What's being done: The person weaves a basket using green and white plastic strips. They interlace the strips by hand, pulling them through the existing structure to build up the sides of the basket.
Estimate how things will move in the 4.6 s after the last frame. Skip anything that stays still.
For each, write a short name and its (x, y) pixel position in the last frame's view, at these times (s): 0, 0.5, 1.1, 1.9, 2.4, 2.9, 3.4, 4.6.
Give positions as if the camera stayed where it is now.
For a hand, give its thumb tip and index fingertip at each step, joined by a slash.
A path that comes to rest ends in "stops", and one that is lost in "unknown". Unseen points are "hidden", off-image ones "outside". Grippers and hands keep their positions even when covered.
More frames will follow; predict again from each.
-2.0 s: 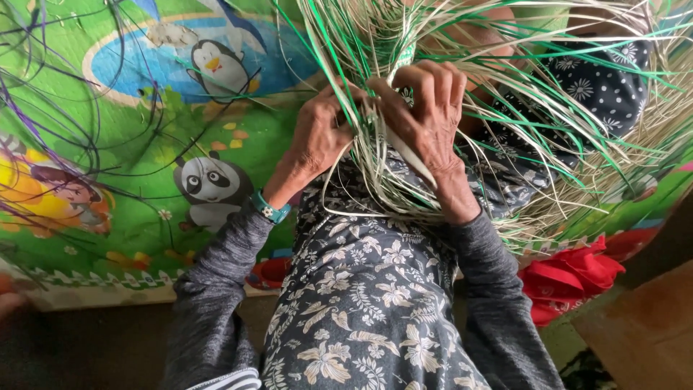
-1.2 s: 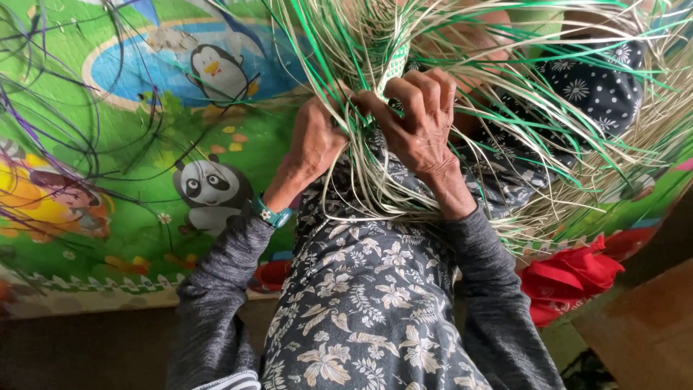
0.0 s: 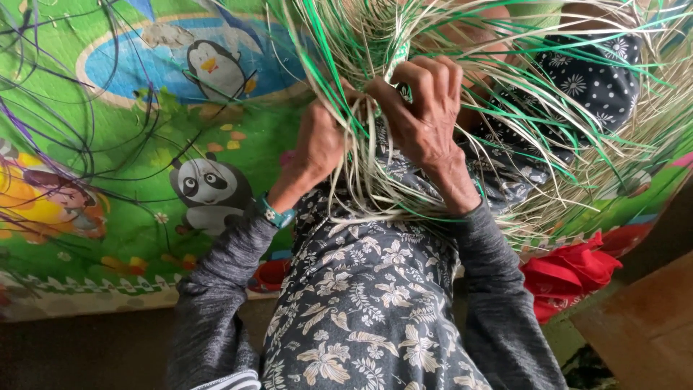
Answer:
partly woven green and white basket: (383, 69) (379, 70) (377, 64) (389, 30) outside outside (366, 44) (348, 46)
left hand: (364, 102)/(365, 107) (335, 115)/(361, 81) (359, 85)/(362, 88) (382, 68)/(371, 77) outside unknown
right hand: (372, 88)/(376, 81) (352, 81)/(372, 71) (407, 123)/(411, 126) (373, 151)/(379, 105) (416, 219)/(418, 200) (515, 261)/(508, 256) (648, 234)/outside (300, 149)/(350, 95)

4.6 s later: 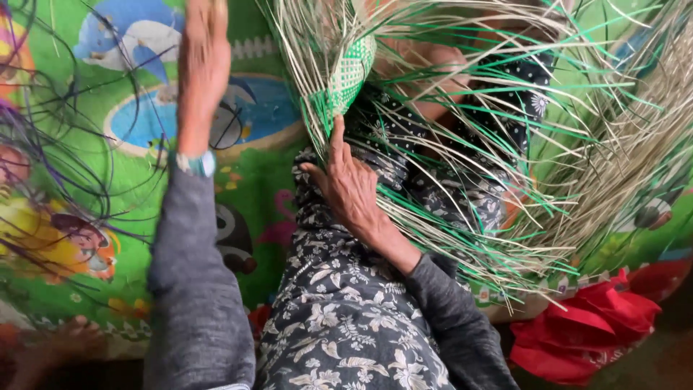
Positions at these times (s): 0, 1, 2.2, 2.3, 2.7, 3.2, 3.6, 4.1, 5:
partly woven green and white basket: (342, 82) (357, 85) (369, 83) (368, 83) (379, 76) (353, 73) (358, 74) (370, 68) (369, 63)
right hand: (302, 164)/(342, 116) (323, 162)/(359, 115) (246, 172)/(241, 168) (248, 176)/(246, 172) (204, 262)/(190, 274) (402, 113)/(399, 111) (403, 111)/(404, 103) (346, 98)/(329, 81) (344, 86)/(342, 76)

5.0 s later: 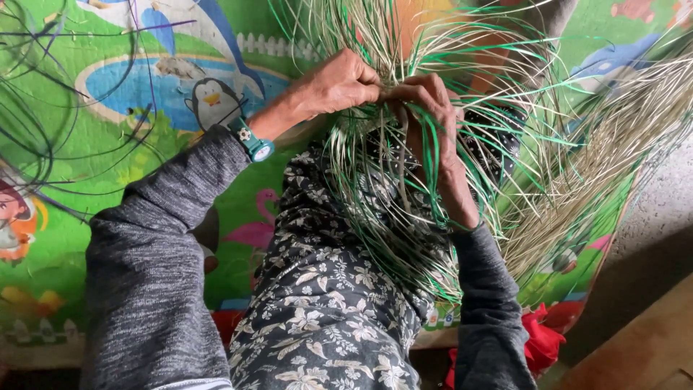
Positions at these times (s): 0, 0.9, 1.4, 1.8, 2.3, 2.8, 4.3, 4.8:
partly woven green and white basket: (392, 91) (398, 77) (398, 84) (396, 83) (394, 90) stops
left hand: (381, 95)/(367, 107) (381, 94)/(376, 101) (370, 98)/(372, 106) (378, 101)/(372, 98) (371, 104)/(375, 111) (360, 118)/(369, 121) (372, 115)/(371, 113) (367, 105)/(367, 104)
right hand: (387, 103)/(390, 93) (391, 95)/(396, 80) (388, 93)/(390, 90) (385, 96)/(385, 91) (372, 120)/(371, 111) (371, 107)/(373, 100) (393, 102)/(386, 96) (379, 119)/(381, 102)

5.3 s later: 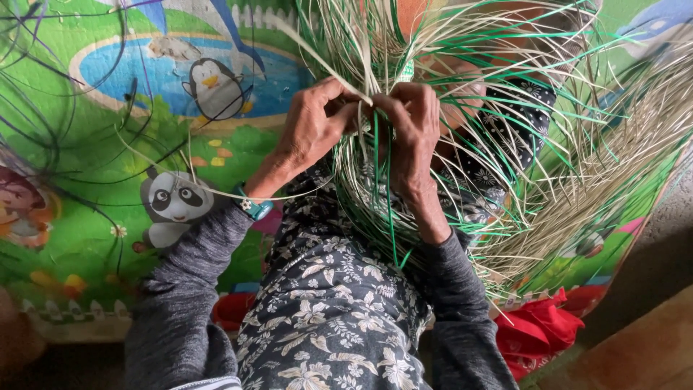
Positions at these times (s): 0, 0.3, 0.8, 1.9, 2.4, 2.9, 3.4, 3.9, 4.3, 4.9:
partly woven green and white basket: (390, 87) (389, 97) (393, 98) (394, 101) (388, 107) (392, 101) (386, 108) (388, 99) (384, 108) (376, 117)
left hand: (361, 107)/(362, 103) (365, 103)/(363, 108) (367, 116)/(370, 119) (367, 129)/(367, 131) (369, 117)/(369, 121) (373, 128)/(376, 114) (359, 120)/(364, 123) (369, 132)/(378, 108) (364, 124)/(367, 126) (364, 127)/(363, 130)
right hand: (368, 111)/(375, 96) (374, 129)/(363, 123) (384, 113)/(374, 108) (381, 118)/(383, 112) (386, 139)/(373, 129) (378, 118)/(383, 106) (391, 135)/(373, 125) (372, 116)/(374, 104) (380, 139)/(381, 141) (393, 104)/(383, 95)

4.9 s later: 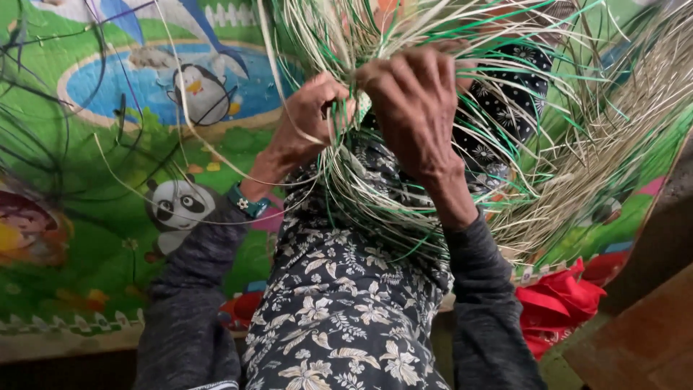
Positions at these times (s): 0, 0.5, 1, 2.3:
partly woven green and white basket: (357, 95) (352, 100) (350, 88) (387, 138)
left hand: (349, 108)/(348, 111) (354, 103)/(355, 86) (339, 101)/(335, 97) (391, 159)/(374, 154)
right hand: (371, 79)/(360, 71) (356, 85)/(358, 81) (342, 86)/(343, 72) (359, 215)/(365, 206)

